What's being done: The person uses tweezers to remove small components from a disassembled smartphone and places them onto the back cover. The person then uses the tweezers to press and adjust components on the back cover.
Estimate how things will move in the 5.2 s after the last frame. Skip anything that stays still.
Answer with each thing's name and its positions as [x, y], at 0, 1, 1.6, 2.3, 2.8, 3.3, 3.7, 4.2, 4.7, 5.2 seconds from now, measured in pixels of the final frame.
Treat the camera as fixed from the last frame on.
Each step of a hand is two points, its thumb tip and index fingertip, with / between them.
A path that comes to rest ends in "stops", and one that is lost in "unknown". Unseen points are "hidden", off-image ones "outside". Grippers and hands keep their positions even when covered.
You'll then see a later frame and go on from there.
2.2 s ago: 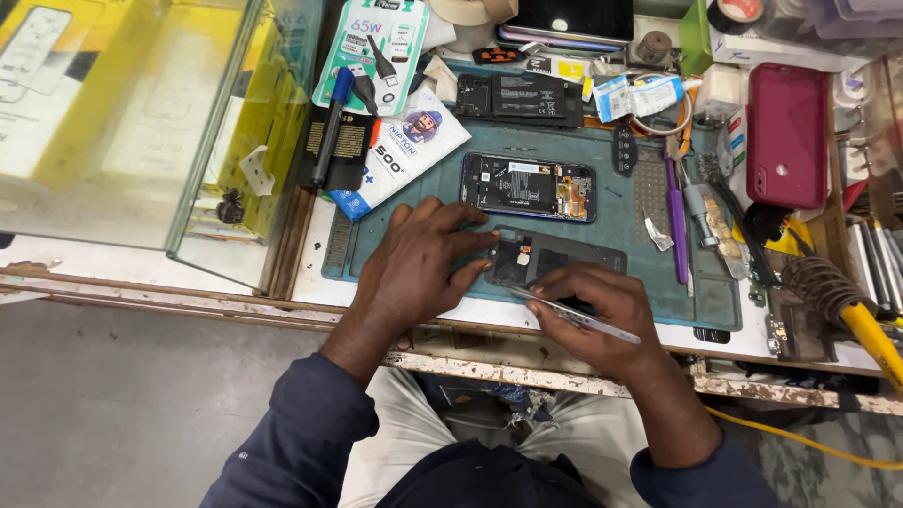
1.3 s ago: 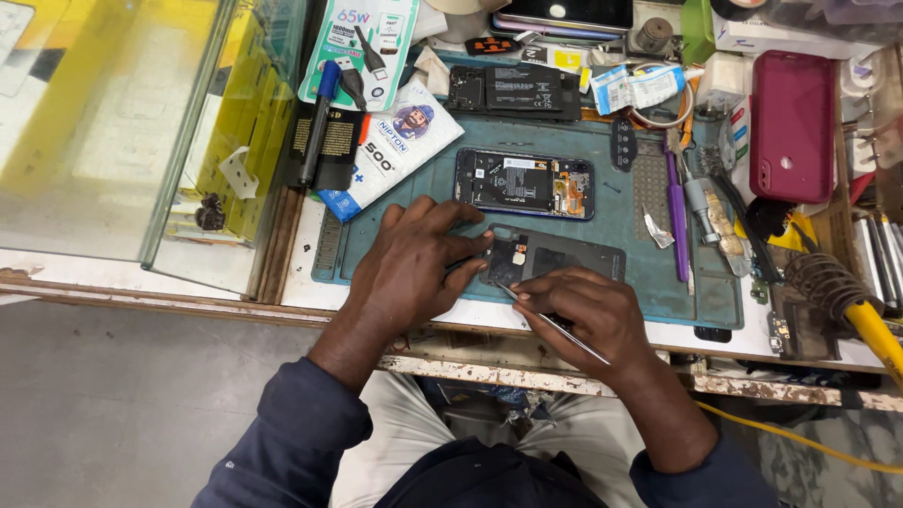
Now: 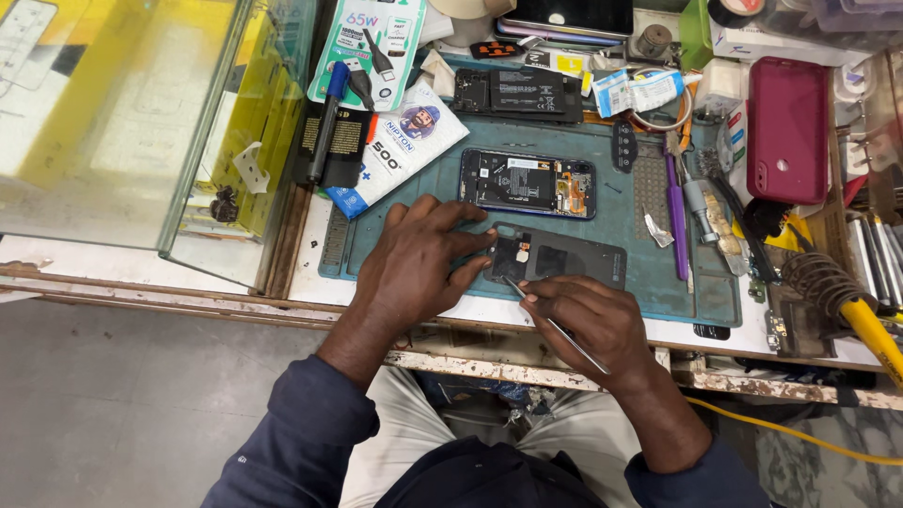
metal tweezers: [556, 326] [554, 321] [573, 313] [562, 317] [548, 321] [561, 317] [554, 321] [558, 313] [578, 306] [555, 313]
left hand: [484, 265]/[490, 241] [490, 281]/[483, 271] [471, 254]/[471, 238] [478, 265]/[483, 255] [476, 270]/[482, 256] [477, 267]/[483, 251] [476, 270]/[484, 251] [481, 268]/[485, 251] [471, 250]/[464, 250] [458, 253]/[486, 227]
right hand: [531, 309]/[532, 307] [527, 316]/[530, 305] [535, 307]/[539, 294] [529, 311]/[533, 304] [523, 316]/[523, 305] [525, 311]/[535, 300] [522, 311]/[527, 305] [528, 306]/[537, 302] [542, 305]/[552, 291] [523, 308]/[527, 286]

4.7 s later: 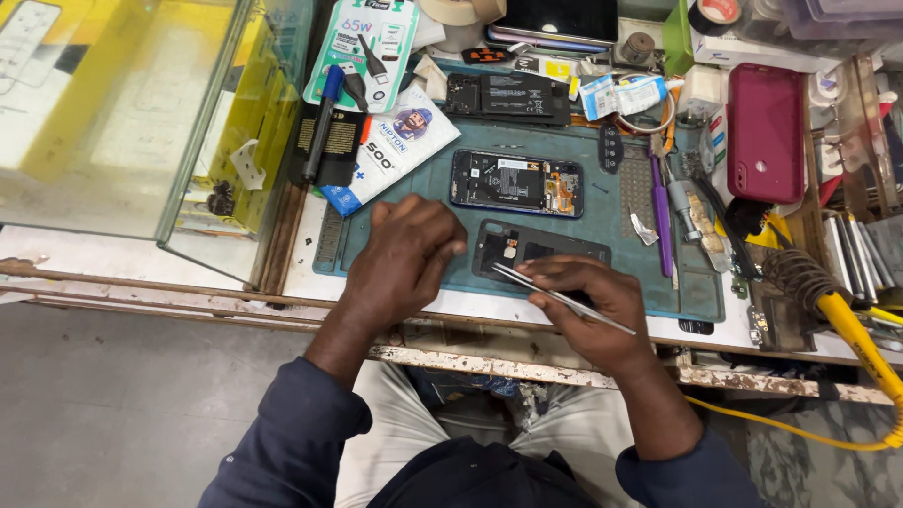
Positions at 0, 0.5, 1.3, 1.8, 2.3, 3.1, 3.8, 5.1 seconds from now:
metal tweezers: [564, 299] [543, 306] [584, 311] [580, 312] [556, 305] [541, 305] stops
left hand: [460, 246]/[454, 245] [447, 248]/[475, 224] [487, 273]/[485, 223] [485, 280]/[484, 227] [473, 267]/[484, 224] stops
right hand: [530, 299]/[539, 284] [511, 302]/[515, 281] [554, 307]/[553, 285] [548, 307]/[550, 296] [521, 300]/[521, 285] [513, 301]/[509, 287] [512, 306]/[506, 286] [517, 303]/[514, 283]

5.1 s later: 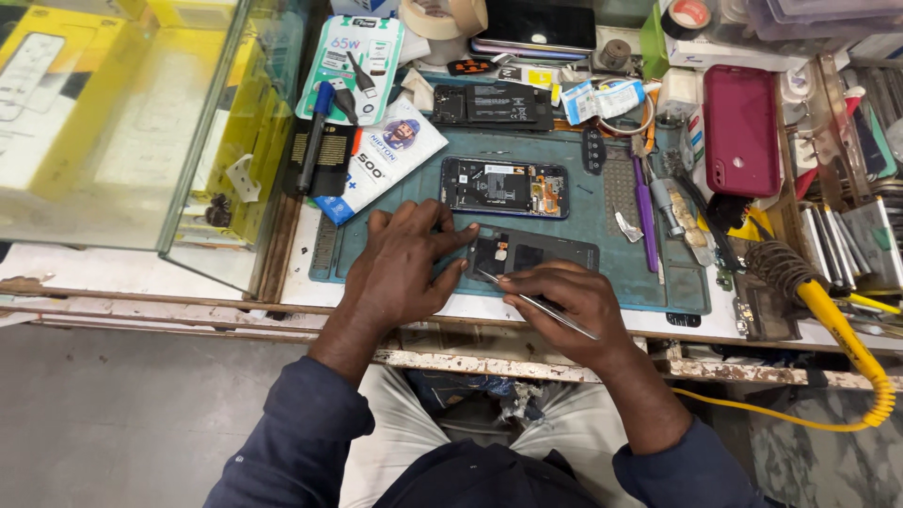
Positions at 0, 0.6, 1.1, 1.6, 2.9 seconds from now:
metal tweezers: [538, 305] [539, 308] [573, 311] [600, 315] [551, 328]
dark grey phone back cover: [533, 260] [533, 260] [547, 263] [569, 263] [569, 263]
left hand: [461, 269]/[473, 231] [460, 280]/[458, 277] [452, 256]/[460, 235] [496, 259]/[505, 229] [505, 268]/[515, 232]
right hand: [510, 303]/[505, 283] [515, 311]/[503, 289] [542, 308]/[534, 290] [562, 301]/[560, 271] [524, 305]/[530, 300]

